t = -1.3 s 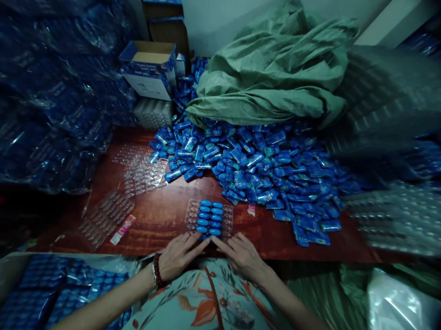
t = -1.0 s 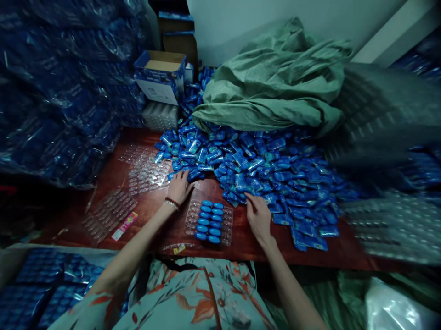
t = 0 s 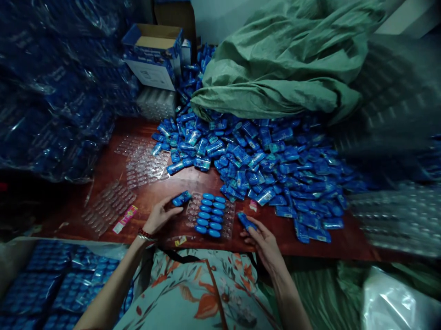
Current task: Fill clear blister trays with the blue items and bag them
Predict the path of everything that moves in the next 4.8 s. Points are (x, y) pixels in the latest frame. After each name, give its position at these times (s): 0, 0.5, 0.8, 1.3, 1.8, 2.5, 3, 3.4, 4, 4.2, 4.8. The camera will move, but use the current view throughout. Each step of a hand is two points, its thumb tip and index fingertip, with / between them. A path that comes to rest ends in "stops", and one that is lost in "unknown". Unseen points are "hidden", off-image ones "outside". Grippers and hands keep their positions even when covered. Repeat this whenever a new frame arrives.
small blue packet: (181, 199) (193, 198) stops
small blue packet: (246, 221) (255, 215) (242, 209) (226, 204) stops
small blue packet: hidden hidden hidden hidden hidden (166, 195) (184, 207) (188, 210) (189, 204) stops
small blue packet: hidden hidden hidden hidden (255, 192) (242, 219) (226, 212) stops
left hand: (183, 206)/(182, 195) (189, 199)/(194, 194) (188, 201)/(193, 199) (189, 205)/(192, 206) (190, 181)/(194, 173) (165, 198)/(162, 188) (178, 215)/(185, 204) (183, 218)/(191, 209) (187, 211)/(195, 203) (209, 186)/(207, 186) (206, 180)/(210, 176)
right hand: (248, 228)/(246, 217) (255, 217)/(256, 211) (243, 212)/(244, 206) (232, 207)/(222, 204) (242, 190)/(247, 182) (245, 225)/(244, 219) (239, 218)/(226, 213) (239, 218)/(227, 214) (230, 219)/(225, 207) (245, 204)/(246, 196) (257, 221)/(261, 214)

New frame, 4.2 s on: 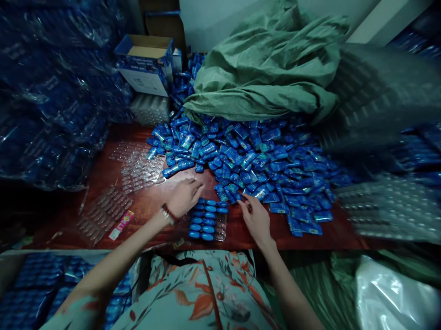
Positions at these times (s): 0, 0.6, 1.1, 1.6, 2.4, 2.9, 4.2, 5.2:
small blue packet: hidden (200, 178) (179, 211) (187, 212) (184, 209) stops
small blue packet: hidden (251, 213) (224, 222) (219, 219) (219, 215) (229, 202) stops
small blue packet: hidden hidden hidden (191, 183) (192, 179) (161, 192) (182, 217) (192, 202)
small blue packet: hidden hidden (231, 197) (231, 197) (231, 197) (230, 192) (219, 227) (228, 209)
left hand: (204, 187)/(202, 188) (201, 182)/(205, 178) (176, 213)/(178, 210) (185, 224)/(190, 221) (197, 183)/(192, 174) (161, 191)/(158, 184) (180, 226)/(190, 216) (171, 202)/(172, 199)
right hand: (240, 203)/(241, 195) (252, 219)/(255, 212) (234, 228)/(225, 221) (225, 226)/(219, 226) (225, 218)/(217, 215) (231, 197)/(235, 185) (224, 234)/(215, 224) (250, 226)/(252, 219)

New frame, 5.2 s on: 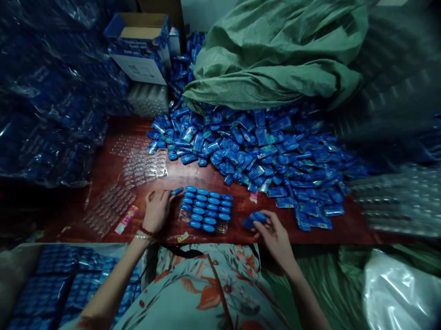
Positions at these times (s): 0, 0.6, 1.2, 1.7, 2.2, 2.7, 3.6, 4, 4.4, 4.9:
small blue packet: (176, 192) (178, 219) (194, 202) hidden hidden hidden hidden hidden hidden hidden
small blue packet: (254, 220) (224, 223) (230, 208) stops
small blue packet: hidden hidden hidden hidden (260, 194) (246, 204) stops
small blue packet: hidden hidden hidden hidden hidden (228, 168) (192, 213) (192, 212) (192, 214) (191, 216)
small blue packet: hidden hidden hidden hidden hidden hidden (255, 212) (232, 220) (230, 218) (229, 216)
small blue packet: hidden hidden hidden hidden hidden hidden (189, 201) (177, 201) stops
left hand: (173, 197)/(174, 194) (173, 224)/(177, 214) (192, 207)/(198, 199) (222, 161)/(222, 163) (240, 168)/(240, 164) (230, 170)/(228, 164) (184, 219)/(194, 213) (186, 217)/(199, 210) (191, 220)/(200, 208) (176, 202)/(170, 195)
right hand: (254, 220)/(257, 213) (237, 232)/(222, 221) (232, 214)/(230, 201) (237, 163)/(241, 154) (267, 200)/(265, 194) (270, 174)/(262, 169) (262, 214)/(263, 207) (242, 225)/(231, 218) (233, 223)/(223, 214) (243, 219)/(236, 209)

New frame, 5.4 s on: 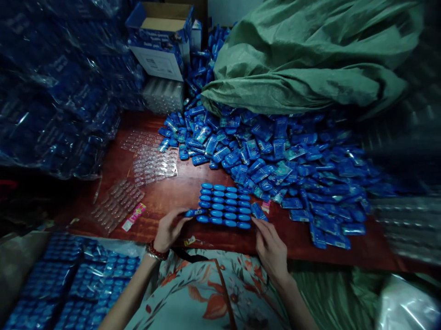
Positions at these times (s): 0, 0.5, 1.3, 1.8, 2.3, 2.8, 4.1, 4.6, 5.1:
clear blister tray: (225, 206) (225, 206) (225, 206) (225, 206) (224, 208) (223, 214) (205, 225) (203, 221) (207, 228)
clear plastic bag: hidden hidden hidden hidden hidden hidden outside outside (421, 302)
small blue packet: (217, 221) (217, 221) (217, 221) (217, 221) (219, 228) (221, 236) hidden hidden hidden
small blue packet: (244, 192) (244, 192) (244, 192) (244, 192) (238, 191) (232, 191) hidden hidden hidden
small blue packet: (244, 197) (244, 197) (244, 197) (244, 197) (239, 197) (235, 196) hidden hidden hidden
small blue packet: (203, 219) (203, 219) (203, 219) (203, 219) (205, 230) (208, 241) hidden hidden hidden
small blue packet: (195, 213) (203, 213) (200, 216) (203, 216) (205, 224) (208, 232) hidden hidden hidden
left hand: (187, 217)/(188, 210) (190, 224)/(203, 213) (193, 220)/(198, 213) (197, 232)/(207, 218) (223, 210)/(215, 185) (207, 217)/(205, 197) (210, 215)/(196, 192) (210, 214)/(196, 190) unknown
right hand: (259, 230)/(250, 217) (253, 228)/(248, 215) (246, 222)/(243, 209) (245, 222)/(242, 209) (228, 205)/(234, 184) (248, 207)/(245, 196) outside (416, 324)/outside (424, 278)/(393, 279)

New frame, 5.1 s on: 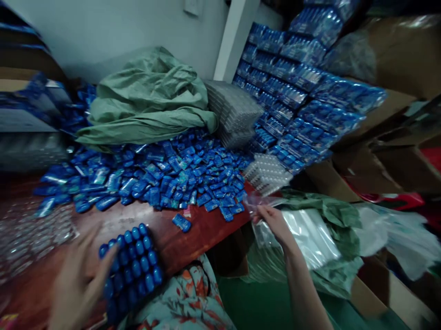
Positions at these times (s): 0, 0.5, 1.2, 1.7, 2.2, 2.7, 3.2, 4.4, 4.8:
clear blister tray: (123, 274) (118, 280) (118, 280) (118, 280) (118, 280) (118, 280) (118, 280) (127, 274) (132, 271)
clear plastic bag: (262, 220) (168, 244) (105, 202) (76, 195) (119, 212) (123, 208) (127, 217) (124, 251) (128, 250)
right hand: (257, 206)/(256, 216) (142, 224)/(157, 225) (128, 190)/(145, 183) (135, 192)/(137, 190) (144, 223)/(144, 229) (152, 220)/(154, 216) (161, 236)/(160, 234) (168, 261)/(164, 246) (160, 243)/(158, 245)

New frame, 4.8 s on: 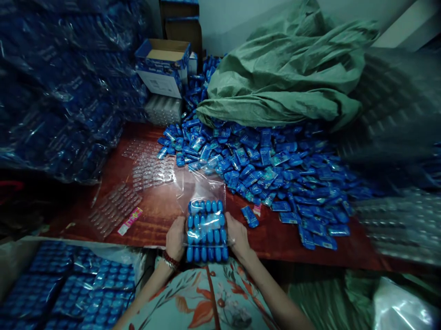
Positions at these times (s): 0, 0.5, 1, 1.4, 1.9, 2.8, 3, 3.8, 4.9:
clear blister tray: (207, 232) (206, 237) (205, 233) (206, 236) (206, 229) (205, 231) (204, 235) (202, 208) (193, 194)
clear plastic bag: (203, 213) (206, 215) (202, 217) (204, 221) (205, 219) (203, 220) (203, 224) (205, 195) (201, 186)
left hand: (187, 223)/(188, 229) (184, 239)/(187, 240) (182, 237)/(187, 231) (180, 258)/(186, 251) (188, 231)/(189, 233) (188, 234)/(189, 240) (187, 241)/(186, 250) (180, 187)/(178, 197) (176, 182)/(174, 174)
right hand: (226, 222)/(223, 222) (227, 240)/(224, 243) (229, 232)/(224, 226) (233, 253)/(225, 252) (225, 229)/(221, 232) (224, 228)/(222, 235) (224, 233)/(225, 241) (235, 186)/(234, 194) (223, 180)/(233, 167)

